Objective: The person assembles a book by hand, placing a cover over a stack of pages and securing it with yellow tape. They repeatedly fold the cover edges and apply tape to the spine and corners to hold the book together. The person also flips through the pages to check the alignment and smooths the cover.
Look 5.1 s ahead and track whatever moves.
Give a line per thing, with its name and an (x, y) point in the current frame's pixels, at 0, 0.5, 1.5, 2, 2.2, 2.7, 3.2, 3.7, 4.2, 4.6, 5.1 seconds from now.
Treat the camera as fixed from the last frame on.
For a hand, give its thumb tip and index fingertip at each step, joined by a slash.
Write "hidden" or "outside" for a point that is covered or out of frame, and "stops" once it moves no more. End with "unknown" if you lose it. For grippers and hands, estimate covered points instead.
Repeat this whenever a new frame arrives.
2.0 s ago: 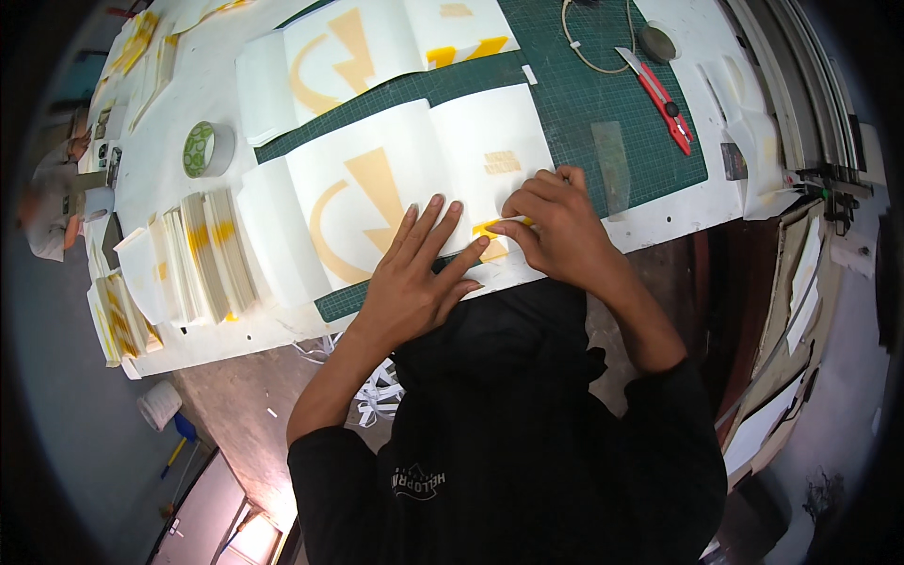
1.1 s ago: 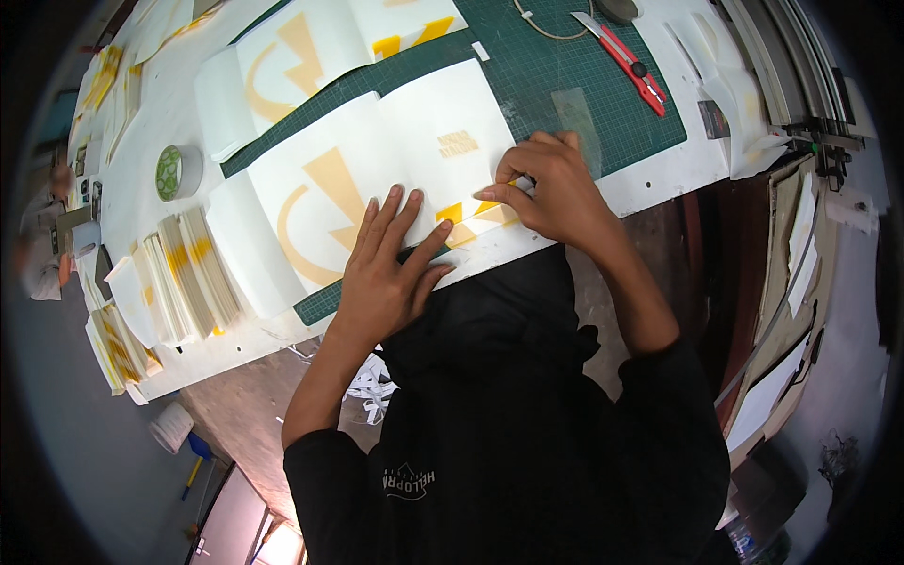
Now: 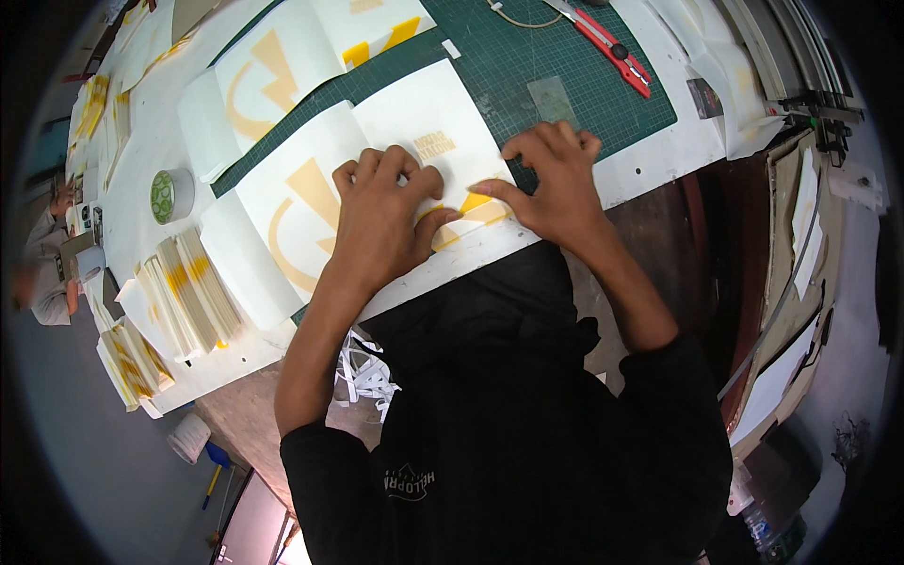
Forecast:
white paper bag with yellow logo: (353, 184) (353, 185) (352, 187) (316, 161) (196, 161) (294, 53) (309, 66) stops
left hand: (441, 215)/(435, 190) (442, 211)/(474, 192) (458, 203)/(468, 178) (366, 179)/(349, 159) (117, 146)/(103, 141) (372, 18)/(369, 13) (398, 66)/(399, 62) (435, 186)/(438, 137) (435, 206)/(442, 151) unknown
right hand: (483, 186)/(508, 159) (516, 195)/(526, 191) (466, 228)/(480, 222) (570, 190)/(577, 191) (565, 195)/(575, 197) (560, 225)/(568, 226) (525, 219)/(534, 212) (497, 222)/(520, 179) (494, 233)/(521, 179) (500, 231)/(518, 175) (479, 233)/(464, 224)

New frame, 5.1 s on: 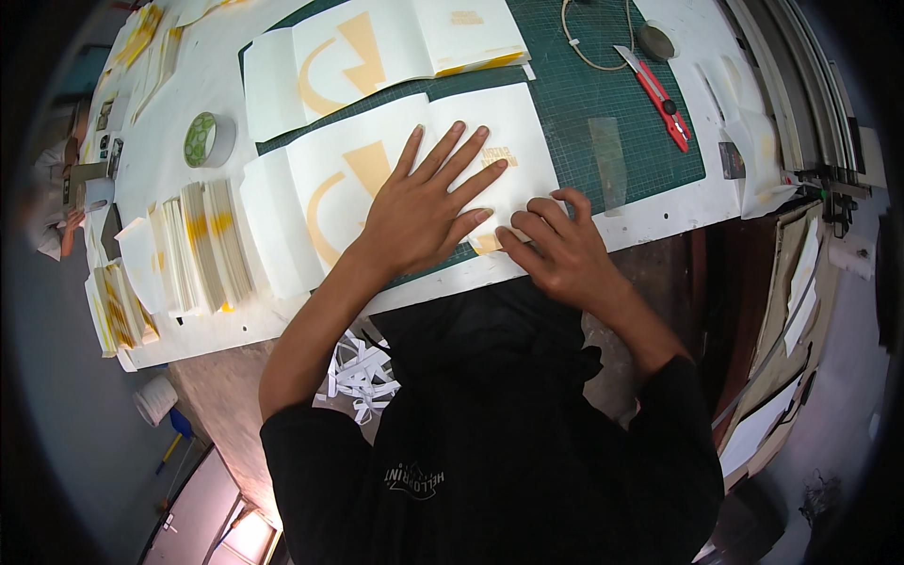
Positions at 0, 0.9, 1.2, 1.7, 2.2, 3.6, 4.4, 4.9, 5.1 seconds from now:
clear plastic strip: (609, 164) (609, 164) (609, 164) (609, 164) (609, 164) (603, 203) (509, 259) (564, 257) (614, 219)
right hand: (516, 245)/(507, 234) (496, 222)/(506, 212) (504, 217)/(521, 206) (513, 208)/(533, 198) (524, 205)/(547, 195) (590, 189)/(610, 169) (495, 253)/(517, 229) (558, 231)/(581, 215) (606, 199)/(626, 186)

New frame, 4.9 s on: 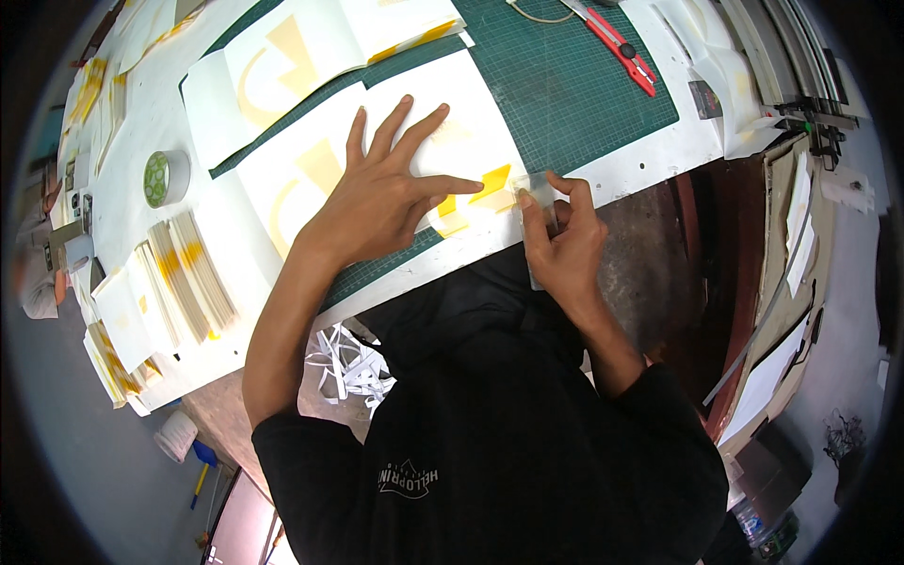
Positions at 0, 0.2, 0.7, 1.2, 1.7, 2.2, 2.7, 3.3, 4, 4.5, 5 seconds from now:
white paper bag with yellow logo: (360, 167) (362, 166) (357, 181) (205, 39) (323, 46) stops
clear plastic strip: (537, 226) (586, 177) (594, 143) (593, 146) (579, 129) (567, 106) stops
left hand: (430, 192)/(469, 190) (437, 192)/(470, 174) (472, 198)/(463, 185) outside (426, 36)/(426, 26) (423, 180)/(428, 130) (418, 180)/(425, 127) (418, 180)/(429, 127) (424, 185)/(437, 134) (447, 203)/(437, 132) (444, 204)/(440, 132)
right hand: (527, 199)/(550, 179) (574, 157)/(594, 140) (587, 122)/(607, 105) (583, 125)/(603, 107) (571, 113)/(586, 94) (524, 168)/(528, 152) (507, 187)/(519, 160) (513, 217)/(512, 159) (474, 210)/(479, 198) (468, 195)/(483, 181) (479, 188)/(499, 179)

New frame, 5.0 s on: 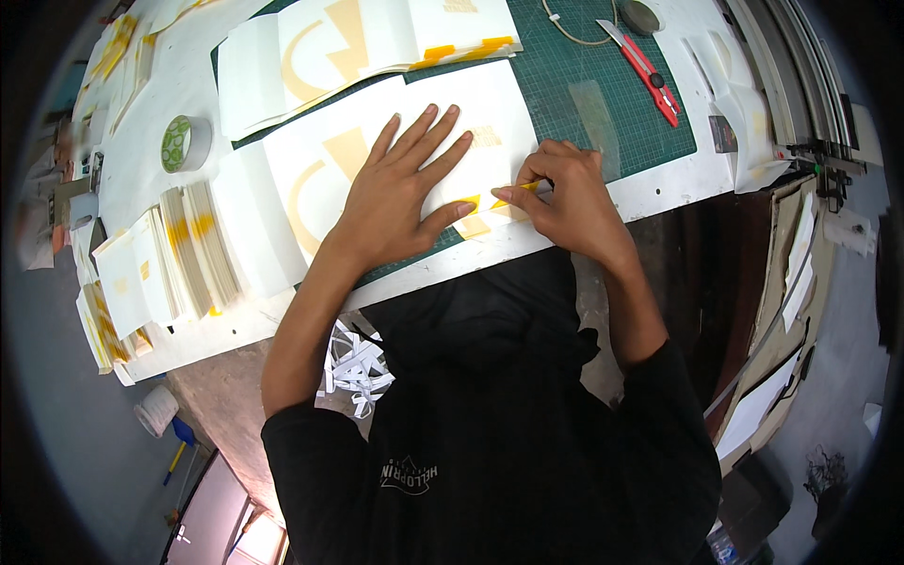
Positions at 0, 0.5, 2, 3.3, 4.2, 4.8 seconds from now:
white paper bag with yellow logo: (379, 169) (380, 171) (386, 165) (391, 168) (320, 4) (335, 22)
stack of folded white and yellow paper bags: (367, 47) (367, 47) (367, 47) (367, 47) (367, 47) (336, 30)
left hand: (467, 206)/(472, 136) (466, 207)/(473, 137) (450, 215)/(485, 204) (485, 211)/(482, 185) outside (421, 14)/(423, 4)
right hand: (503, 195)/(522, 189) (501, 198)/(521, 190) (508, 192)/(535, 182) (592, 184)/(612, 182) (594, 162)/(607, 166) (588, 165)/(599, 167)

